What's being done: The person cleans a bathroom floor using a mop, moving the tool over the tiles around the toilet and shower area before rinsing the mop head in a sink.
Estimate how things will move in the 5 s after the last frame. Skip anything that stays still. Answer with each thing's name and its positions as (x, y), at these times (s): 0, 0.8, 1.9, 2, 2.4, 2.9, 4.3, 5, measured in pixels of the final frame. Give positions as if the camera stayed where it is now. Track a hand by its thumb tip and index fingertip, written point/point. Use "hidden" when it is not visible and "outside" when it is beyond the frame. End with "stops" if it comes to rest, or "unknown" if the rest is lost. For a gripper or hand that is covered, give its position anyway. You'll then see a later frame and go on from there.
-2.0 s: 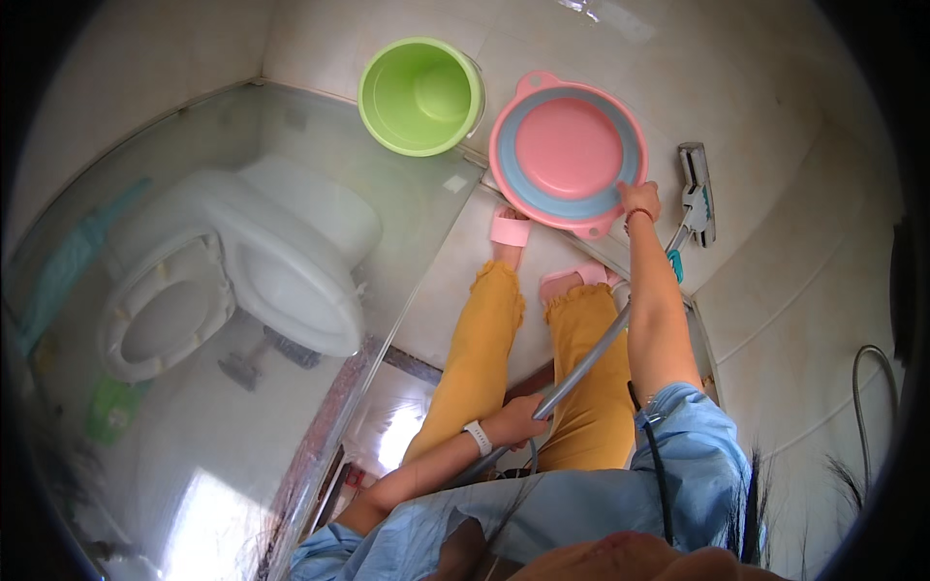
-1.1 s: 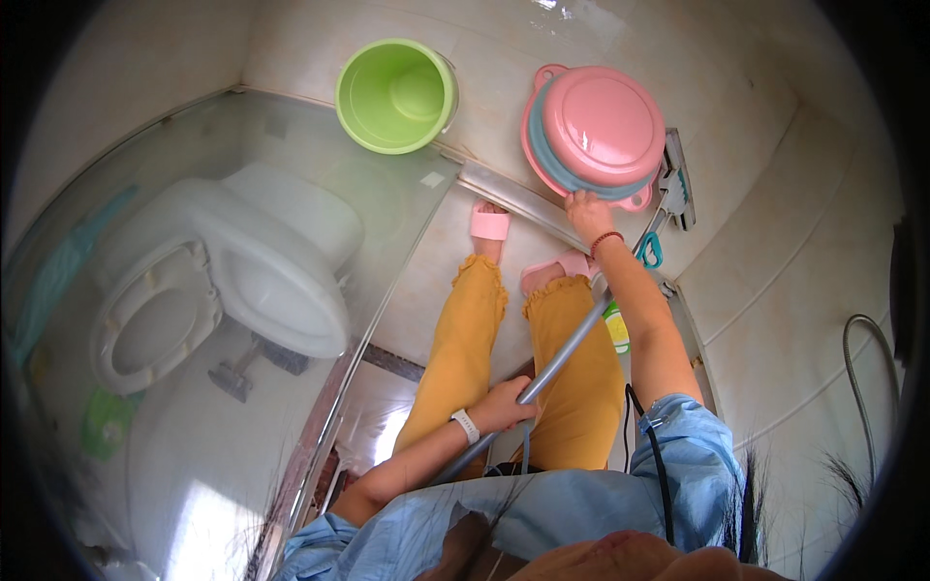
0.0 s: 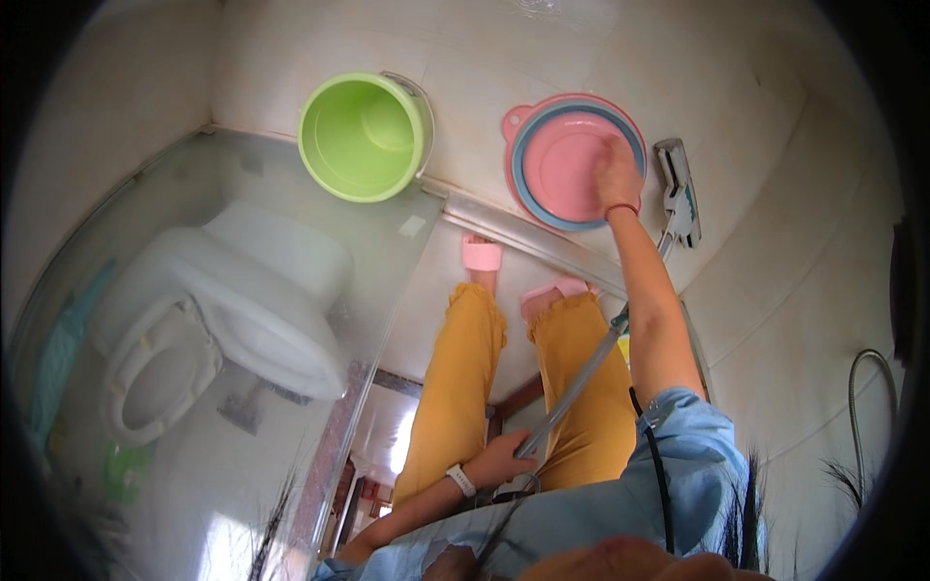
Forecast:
pink and blue collapsible basin: (574, 161) (517, 138) (382, 132) (374, 125) (351, 109) stops
gray sponge mop with teal lever: (602, 353) (597, 360) (595, 367) (592, 370) (582, 380) (580, 400) outside outside
left hand: (535, 462)/(530, 450) (533, 463)/(526, 450) (543, 460)/(537, 450) (542, 460)/(536, 450) (542, 462)/(535, 452) (474, 506)/(448, 501) outside outside
right hand: (595, 158)/(598, 132) (546, 103)/(564, 78) (430, 252)/(416, 249) (417, 221)/(405, 215) (450, 240)/(450, 236) (637, 328)/(645, 323) unknown

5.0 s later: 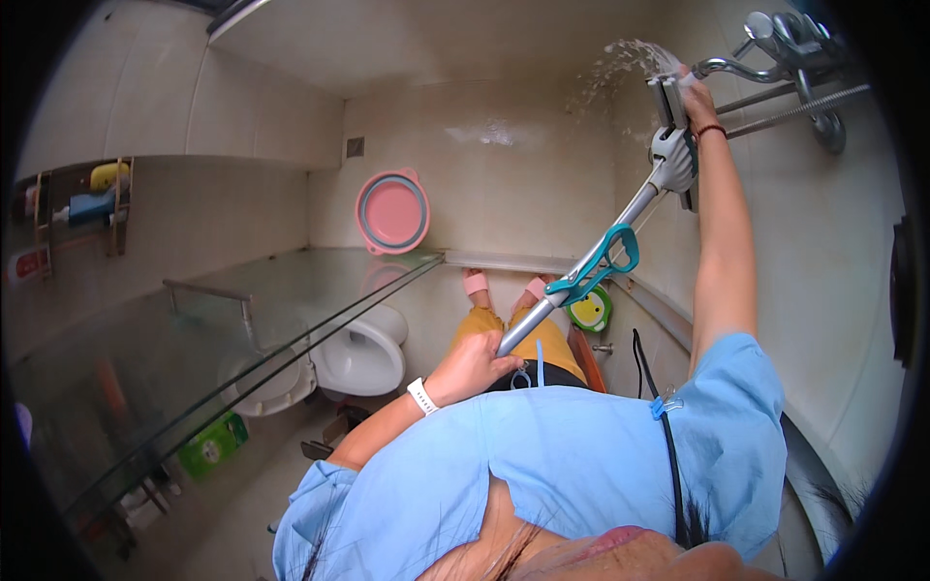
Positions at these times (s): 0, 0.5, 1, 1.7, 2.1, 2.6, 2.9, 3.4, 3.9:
gray sponge mop with teal lever: (589, 269) (567, 220) (583, 247) (579, 244) (569, 224) (592, 253) (599, 255) (581, 230) (523, 259)
left hand: (521, 360)/(491, 360) (519, 337)/(492, 342) (541, 334)/(516, 343) (544, 338)/(522, 346) (523, 295)/(500, 295) (541, 327)/(519, 339) (539, 329)/(518, 342) (538, 296)/(518, 313) (511, 304)/(494, 310)
right hand: (681, 65)/(669, 80) (697, 108)/(687, 112) (681, 87)/(668, 76) (694, 144)/(672, 140) (708, 123)/(700, 130) (680, 101)/(672, 97) (708, 111)/(702, 108) (753, 90)/(742, 94) (537, 214)/(544, 197)

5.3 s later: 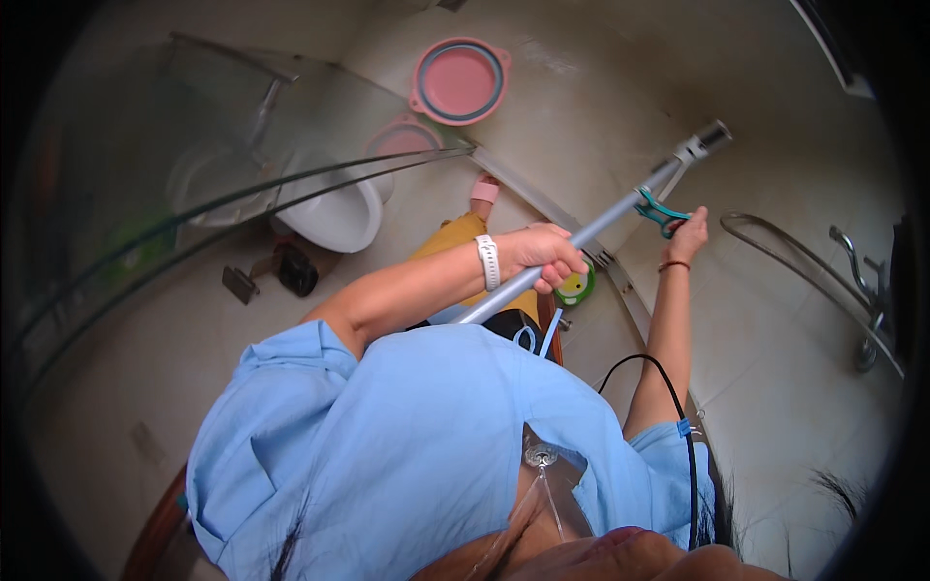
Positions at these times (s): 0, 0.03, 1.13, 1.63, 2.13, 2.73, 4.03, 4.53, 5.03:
gray sponge mop with teal lever: (599, 225) (608, 231) (593, 222) (621, 253) (565, 204) (571, 204) (367, 306) (269, 396) (304, 479)
left hand: (591, 271)/(576, 259) (593, 278)/(578, 264) (580, 270)/(568, 259) (584, 312)/(573, 296) (561, 249)/(556, 239) (548, 251)/(544, 241) (270, 343)/(266, 339) (182, 454)/(171, 462) (239, 530)/(236, 538)
right hand: (708, 210)/(692, 217) (713, 206)/(698, 212) (681, 228)/(667, 236) (721, 203)/(703, 201) (644, 210)/(647, 216) (618, 219)/(628, 229) (516, 224)/(527, 232) (373, 279)/(370, 281) (341, 363)/(342, 366)

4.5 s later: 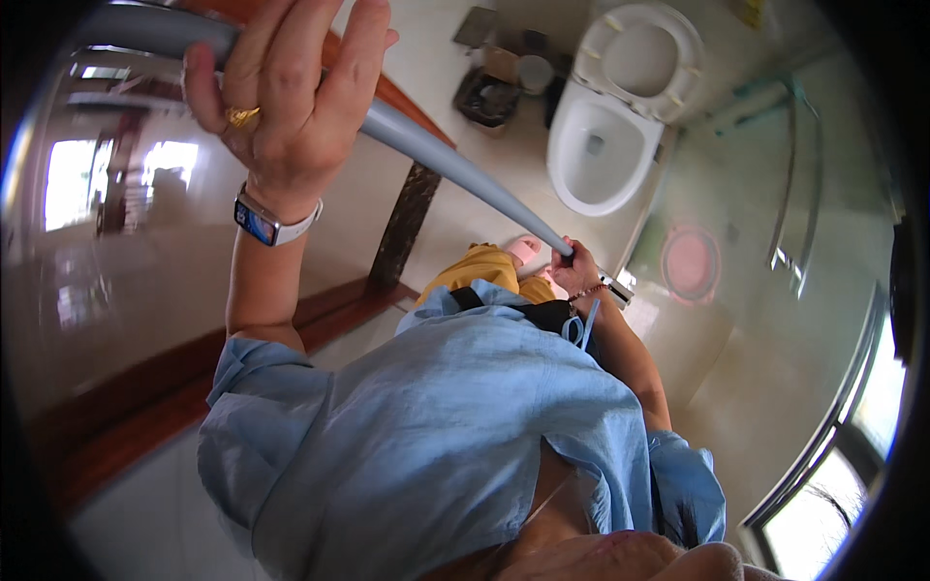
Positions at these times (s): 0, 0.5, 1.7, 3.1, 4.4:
gray sponge mop with teal lever: (458, 168) (299, 227) (165, 173) (264, 148) (280, 190)
left hand: (392, 37)/(379, 8) (164, 183)/(141, 186) (94, 156)/(91, 153) (238, 171)/(240, 182) (271, 182)/(272, 189)
right hand: (564, 241)/(565, 240) (450, 205)/(452, 211) (245, 148)/(244, 150) (282, 143)/(282, 143) (308, 185)/(311, 179)

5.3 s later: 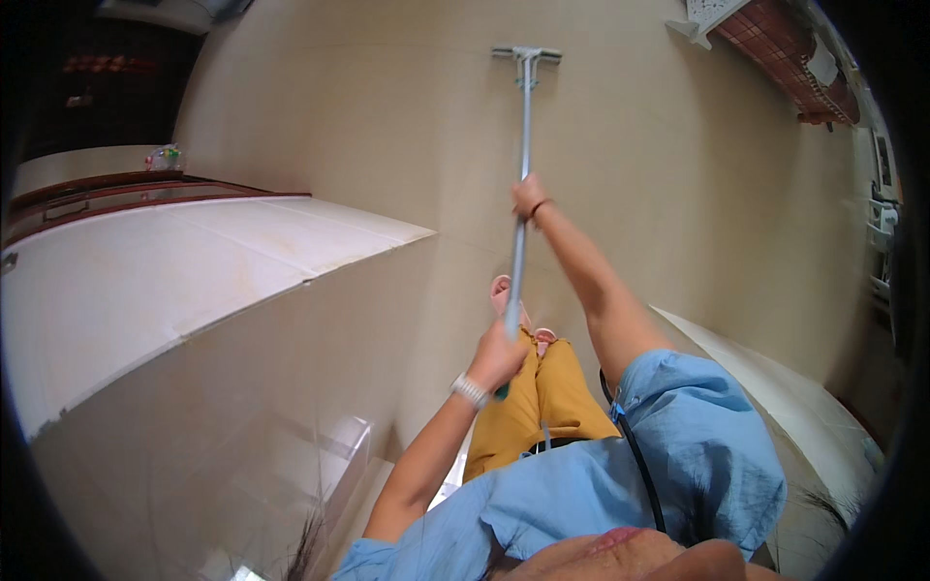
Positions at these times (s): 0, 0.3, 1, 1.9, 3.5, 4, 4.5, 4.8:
gray sponge mop with teal lever: (520, 229) (525, 236) (630, 150) (697, 193) (621, 237) (716, 282) (646, 248) (647, 249)
left hand: (526, 353)/(519, 347) (483, 413)/(476, 404) (639, 264)/(623, 252) (658, 276)/(649, 257) (406, 236)/(409, 200) (678, 254)/(680, 240) (548, 171)/(550, 157) (549, 166)/(546, 155)
right hand: (504, 218)/(516, 213) (501, 277)/(512, 269) (615, 141)/(614, 144) (682, 188)/(679, 191) (587, 214)/(582, 231) (701, 264)/(695, 268) (610, 223)/(602, 243) (603, 222)/(597, 234)

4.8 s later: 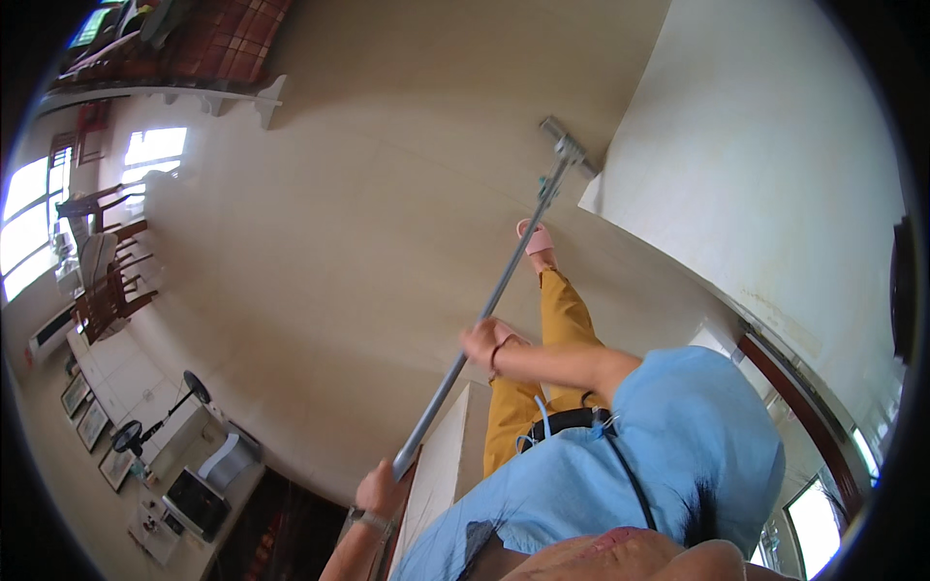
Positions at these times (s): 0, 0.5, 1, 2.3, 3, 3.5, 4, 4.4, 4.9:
gray sponge mop with teal lever: (494, 296) (525, 278) (431, 393) (459, 444) (546, 409) (588, 514) (525, 427) (617, 455) (702, 501)
left hand: (397, 476)/(391, 472) (475, 427)/(463, 404) (365, 561)/(366, 556) outside/(463, 580) (578, 516)/(568, 509) outside (592, 495)/(585, 493) (674, 508)/(662, 507) (753, 550)/(748, 547)
right hand: (465, 326)/(478, 322) (525, 248)/(527, 251) (406, 431)/(420, 422) (462, 446)/(470, 449) (547, 351)/(549, 348) (600, 515)/(606, 507) (501, 379)/(503, 381) (606, 412)/(607, 407) (715, 482)/(719, 481)

